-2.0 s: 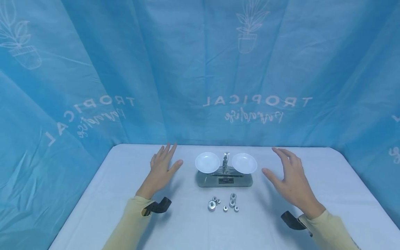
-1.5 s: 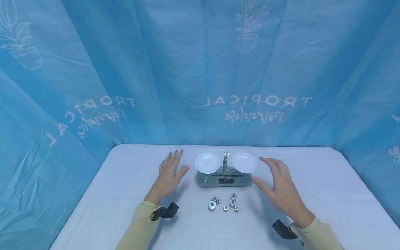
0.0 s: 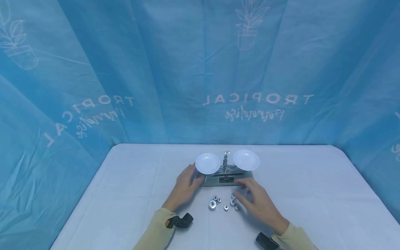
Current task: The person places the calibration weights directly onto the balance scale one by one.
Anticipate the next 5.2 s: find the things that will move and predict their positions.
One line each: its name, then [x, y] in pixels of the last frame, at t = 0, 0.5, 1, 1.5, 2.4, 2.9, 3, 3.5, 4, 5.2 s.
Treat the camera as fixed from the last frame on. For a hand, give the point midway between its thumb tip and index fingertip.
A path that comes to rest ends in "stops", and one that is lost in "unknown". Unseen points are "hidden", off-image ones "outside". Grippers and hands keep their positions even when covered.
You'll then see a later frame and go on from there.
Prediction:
medium silver calibration weight: [234, 197] [234, 197] [234, 197] [234, 196] [235, 193] [235, 190] [235, 189] [238, 184] [240, 175] [245, 161]
right hand: [235, 188] [234, 192] [234, 193] [234, 194] [237, 190] [237, 188] [238, 188] [240, 182] [243, 173] [249, 159]

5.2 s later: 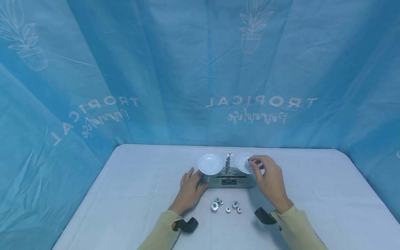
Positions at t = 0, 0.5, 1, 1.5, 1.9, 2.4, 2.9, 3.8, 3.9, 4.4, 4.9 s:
right hand: [252, 161] [253, 157] [254, 157] [254, 158] [254, 157] [256, 157] [255, 163] [244, 183] [243, 185] [239, 190] [236, 196]

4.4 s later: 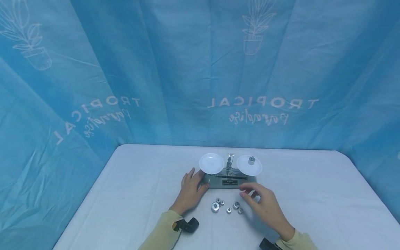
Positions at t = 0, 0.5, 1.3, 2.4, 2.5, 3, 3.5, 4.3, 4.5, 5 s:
medium silver calibration weight: [236, 206] [236, 206] [236, 206] [236, 205] [235, 205] [235, 206] [236, 204] [238, 200] [238, 199] [240, 196]
right hand: [240, 190] [237, 196] [235, 202] [235, 205] [235, 205] [235, 204] [236, 202] [239, 198] [239, 196] [241, 194]

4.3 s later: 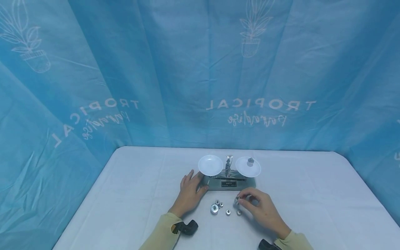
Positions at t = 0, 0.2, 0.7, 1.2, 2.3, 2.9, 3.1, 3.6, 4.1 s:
medium silver calibration weight: [237, 201] [237, 200] [239, 198] [243, 192] [253, 178] [254, 173] [254, 172] [255, 170] [254, 168]
right hand: [238, 199] [238, 198] [240, 195] [245, 189] [255, 175] [258, 170] [258, 169] [259, 167] [257, 166]

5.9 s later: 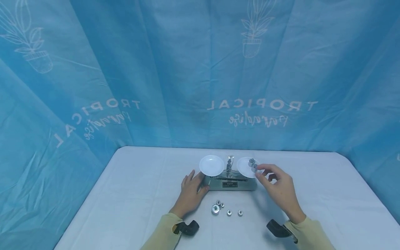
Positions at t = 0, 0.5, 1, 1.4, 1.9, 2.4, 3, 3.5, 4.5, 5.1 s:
right hand: [258, 171] [252, 182] [247, 193] [244, 199] [242, 205] [240, 209] stops

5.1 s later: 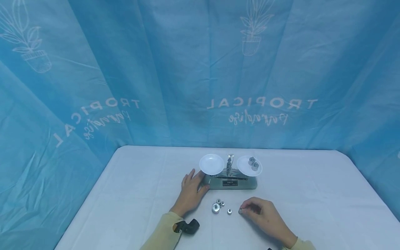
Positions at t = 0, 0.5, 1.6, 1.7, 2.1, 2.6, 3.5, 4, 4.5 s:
small silver calibration weight: [241, 211] [241, 209] [243, 201] [243, 200] [244, 196] [247, 190] [252, 182] [252, 179] [252, 175]
right hand: [241, 209] [243, 206] [245, 201] [245, 200] [245, 195] [249, 189] [253, 180] [254, 177] [255, 175]

